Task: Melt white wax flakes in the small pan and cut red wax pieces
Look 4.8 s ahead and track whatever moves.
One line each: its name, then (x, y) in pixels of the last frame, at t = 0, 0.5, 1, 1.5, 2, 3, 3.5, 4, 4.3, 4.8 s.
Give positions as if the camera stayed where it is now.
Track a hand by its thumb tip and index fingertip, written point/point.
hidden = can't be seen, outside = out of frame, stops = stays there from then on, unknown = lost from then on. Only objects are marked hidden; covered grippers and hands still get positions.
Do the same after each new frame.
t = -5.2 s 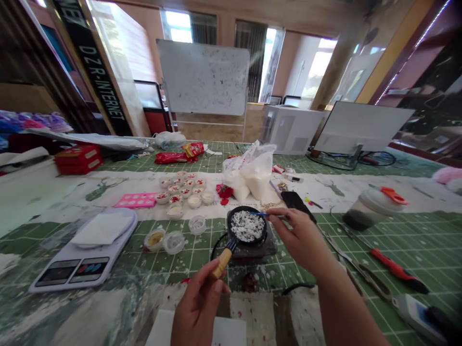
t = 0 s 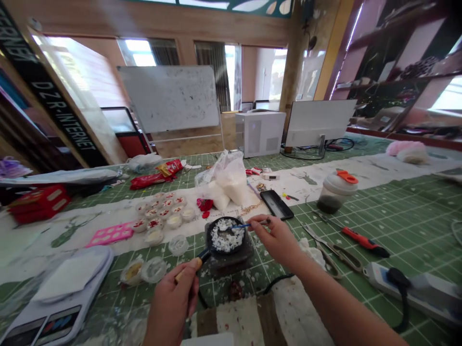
small black pan with wooden handle: (227, 235) (224, 241) (221, 248) (218, 248) (216, 249) (221, 247) stops
thin blue stirring stick: (244, 225) (240, 230) (243, 233) (227, 247) (230, 243) (238, 231) (234, 236) (217, 246) (232, 245) (238, 236)
left hand: (199, 259)/(201, 275) (190, 268)/(191, 257) (186, 268)/(191, 264) (195, 274)/(178, 293) (193, 273)/(178, 286) (194, 270)/(182, 281) (195, 270)/(183, 282) (196, 270)/(184, 282) (196, 271)/(184, 280) (195, 272)/(181, 283)
right hand: (251, 225)/(246, 227) (252, 226)/(249, 226) (250, 224)/(248, 228) (235, 233)/(234, 241) (237, 234)/(237, 237) (242, 228)/(241, 230) (235, 231)/(235, 232) (227, 244)/(226, 243) (241, 237)/(240, 240) (242, 233)/(242, 235)

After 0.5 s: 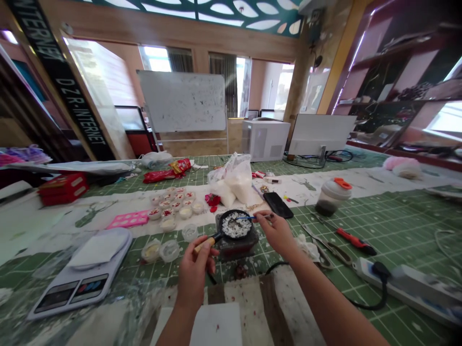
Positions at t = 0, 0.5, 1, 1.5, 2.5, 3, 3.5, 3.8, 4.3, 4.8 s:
thin blue stirring stick: (250, 217) (252, 219) (240, 227) (242, 225) (248, 217) (245, 220) (231, 226) (243, 227) (248, 220) (250, 222)
left hand: (210, 241)/(208, 236) (206, 242)/(207, 242) (213, 246)/(199, 261) (211, 247)/(197, 257) (212, 244)/(201, 253) stops
right hand: (260, 213)/(257, 215) (259, 211)/(256, 216) (247, 216)/(245, 224) (248, 217)/(247, 222) (252, 214)/(250, 217) (246, 216)/(245, 218) (241, 224)/(238, 225) (252, 220)/(250, 224) stops

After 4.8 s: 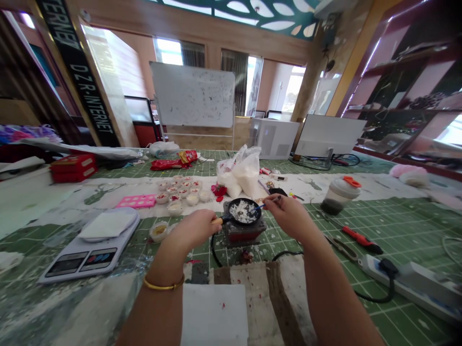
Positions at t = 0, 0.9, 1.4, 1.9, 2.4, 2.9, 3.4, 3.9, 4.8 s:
thin blue stirring stick: (261, 206) (257, 210) (258, 205) (258, 206) (260, 207) (249, 214) (261, 208) (249, 209) (252, 214)
right hand: (267, 201)/(263, 207) (264, 204)/(260, 210) (262, 202)/(258, 207) (266, 202)/(263, 207) (265, 203)/(262, 208) (259, 208)/(255, 212) (262, 206)/(258, 211) (258, 208)/(253, 211) (257, 211)/(257, 212)

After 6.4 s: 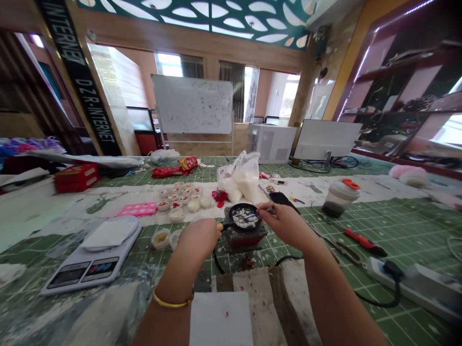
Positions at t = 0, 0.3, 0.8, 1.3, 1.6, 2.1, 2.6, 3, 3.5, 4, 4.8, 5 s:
thin blue stirring stick: (255, 214) (259, 214) (255, 214) (257, 218) (259, 216) (250, 212) (263, 209) (263, 209) (262, 213) (312, 199) (276, 208) (277, 213)
left hand: (219, 233)/(214, 237) (219, 233)/(214, 237) (220, 233)/(213, 237) (219, 234)/(215, 237) (221, 233)/(216, 236) (220, 233)/(216, 236) (221, 233)/(216, 236) (218, 227)/(214, 232) (220, 229)/(213, 234) (218, 226)/(211, 230) (212, 198)/(205, 202) (217, 220)/(212, 226)
right hand: (264, 210)/(261, 216) (266, 209)/(263, 216) (264, 208)/(260, 212) (261, 212)/(258, 218) (260, 212)/(257, 216) (257, 210)/(254, 211) (266, 209)/(264, 214) (268, 208)/(266, 214) (270, 206)/(268, 214) (321, 186)/(311, 196) (285, 203)/(279, 208) (291, 206)/(283, 211)

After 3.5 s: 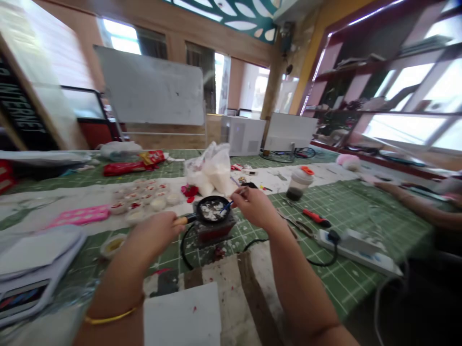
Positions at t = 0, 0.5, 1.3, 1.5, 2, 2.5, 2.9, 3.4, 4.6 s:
thin blue stirring stick: (229, 204) (273, 186) (243, 198) (244, 202) (255, 211) (254, 222) stops
white paper sheet: (183, 317) (183, 317) (183, 317) (183, 317) (169, 327) (180, 331) (182, 332) (181, 331) (207, 320)
left hand: (184, 225)/(177, 232) (183, 223)/(175, 228) (171, 193)/(164, 199) (175, 217)/(170, 224) outside/(209, 340) (220, 317)/(225, 320) (144, 325)/(151, 319) (156, 314)/(162, 316) (123, 333)/(130, 342)
right hand: (235, 196)/(233, 205) (279, 173)/(272, 184) (250, 192)/(245, 198) (255, 195)/(250, 200) (259, 211)/(253, 207) (269, 230)/(259, 227) (211, 289)/(206, 289) (218, 285)/(209, 280) (171, 281)/(177, 277)

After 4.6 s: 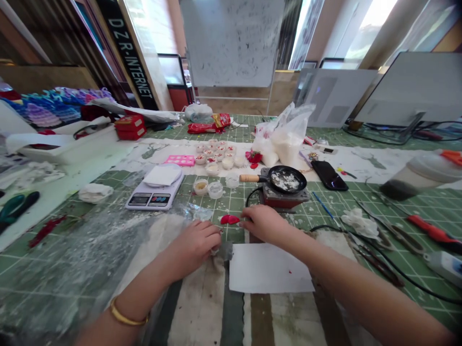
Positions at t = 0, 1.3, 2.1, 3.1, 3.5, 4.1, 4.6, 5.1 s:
red wax petal: (234, 220) (282, 239) (261, 250) (258, 225) (255, 219) (268, 236) (271, 241) (270, 239)
small metal snips: (377, 264) (377, 264) (371, 250) (281, 243) (271, 231) (282, 243) (281, 248) (281, 249)
left hand: (211, 244)/(216, 251) (278, 231)/(273, 229) (261, 245)/(262, 243) (261, 223)/(260, 215) (256, 218)/(254, 219) (270, 235)/(268, 233) (275, 241)/(272, 241) (274, 240)/(271, 240)
right hand: (241, 226)/(244, 224) (288, 241)/(283, 240) (376, 255)/(370, 248) (284, 248)/(283, 246) (279, 237)/(280, 236) (276, 248)/(282, 249) (276, 252)/(285, 256) (276, 252)/(286, 257)

